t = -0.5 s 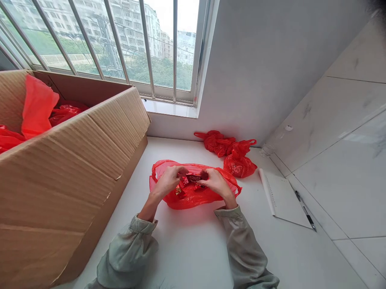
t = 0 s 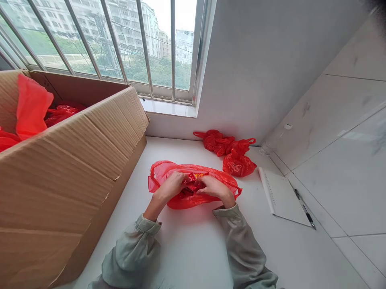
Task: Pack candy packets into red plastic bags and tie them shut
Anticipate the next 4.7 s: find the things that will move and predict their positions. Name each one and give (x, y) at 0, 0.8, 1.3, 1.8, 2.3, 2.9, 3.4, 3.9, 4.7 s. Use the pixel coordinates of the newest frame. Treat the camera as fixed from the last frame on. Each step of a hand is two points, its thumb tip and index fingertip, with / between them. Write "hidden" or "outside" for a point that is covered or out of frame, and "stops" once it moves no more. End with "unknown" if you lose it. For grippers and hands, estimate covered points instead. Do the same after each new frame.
dark red candy packet: (191, 186) (185, 193) stops
left hand: (184, 184)/(187, 189) (182, 178)/(187, 181) (197, 181)/(191, 182) (200, 179)/(193, 181) (196, 172)/(190, 178) (195, 172)/(189, 178) (195, 172)/(188, 178) (196, 172)/(188, 180) (198, 179)/(191, 180)
right hand: (198, 192)/(197, 191) (200, 186)/(197, 178) (194, 184)/(190, 179) (201, 170)/(202, 176) (199, 172)/(202, 176) (201, 174)/(201, 176) (200, 175)/(200, 176) stops

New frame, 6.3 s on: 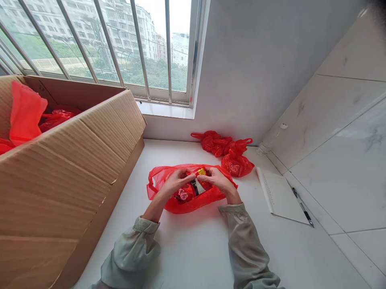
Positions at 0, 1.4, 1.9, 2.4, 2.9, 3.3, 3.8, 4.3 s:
red plastic bag with handles: (192, 201) (192, 201) (189, 194) (189, 195) (193, 194) (197, 193) (194, 194) (198, 209)
red and yellow candy packet: (201, 174) (197, 182) (201, 183) (205, 185) (205, 185) (205, 185) hidden hidden
left hand: (198, 178)/(194, 179) (167, 176)/(159, 158) (157, 180)/(155, 167) (161, 174)/(162, 167) (168, 177)/(164, 156) (166, 177)/(154, 186) (152, 159)/(149, 148) (175, 216)/(179, 191)
right hand: (196, 176)/(196, 176) (198, 178)/(193, 176) (186, 190)/(184, 186) (179, 193)/(176, 190) unknown

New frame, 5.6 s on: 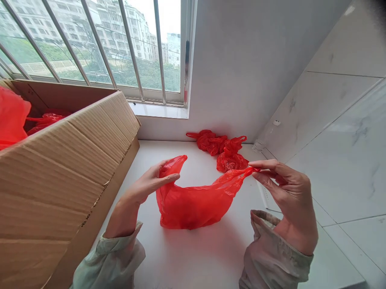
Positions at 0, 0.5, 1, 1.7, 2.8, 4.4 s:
red plastic bag with handles: (194, 204) (194, 198) (197, 216) (189, 209) (195, 209) (182, 208)
left hand: (179, 173)/(178, 163) (183, 163)/(183, 175) (208, 193)/(198, 211) (205, 208)/(202, 202) (191, 189)/(187, 192) (166, 202)/(175, 191)
right hand: (253, 174)/(251, 167) (247, 171)/(247, 164) (203, 189)/(191, 177) (215, 196)/(209, 193) (206, 175)/(199, 178) (194, 196)/(181, 184)

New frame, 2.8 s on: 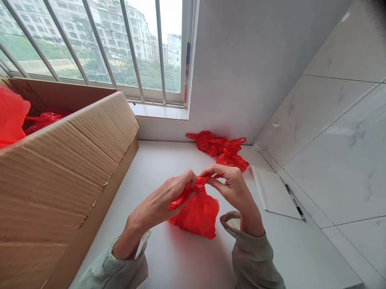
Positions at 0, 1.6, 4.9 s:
red plastic bag with handles: (196, 210) (195, 202) (179, 195)
left hand: (192, 191)/(187, 193) (166, 203)/(174, 192) unknown
right hand: (207, 177)/(200, 180) (194, 197)/(181, 185) (166, 192)/(171, 193)

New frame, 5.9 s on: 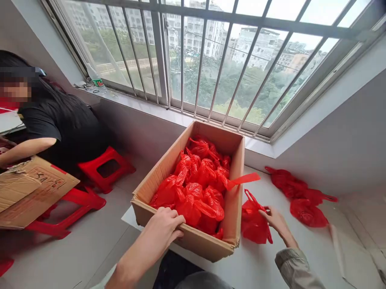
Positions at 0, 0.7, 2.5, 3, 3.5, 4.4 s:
red plastic bag with handles: (255, 222) (254, 213) (254, 213) (254, 213) (254, 213) hidden
tied red bag of candy: (193, 205) (196, 206) (202, 210) (198, 198) (199, 189) (199, 189)
left hand: (182, 236)/(182, 236) (195, 206)/(193, 196) (187, 219)/(203, 198) (192, 225)/(196, 217) (186, 217)/(186, 217) (206, 174)/(206, 169)
right hand: (261, 211)/(263, 213) (211, 203)/(208, 203) (208, 210)/(203, 208) (188, 165)/(182, 166) (166, 195)/(163, 197) (215, 172)/(216, 169)

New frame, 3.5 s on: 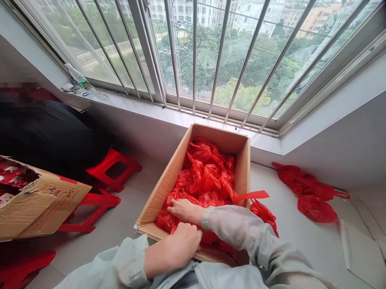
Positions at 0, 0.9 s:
left hand: (195, 241)/(195, 237) (210, 181)/(211, 174)
right hand: (173, 211)/(170, 212) (220, 179)/(221, 176)

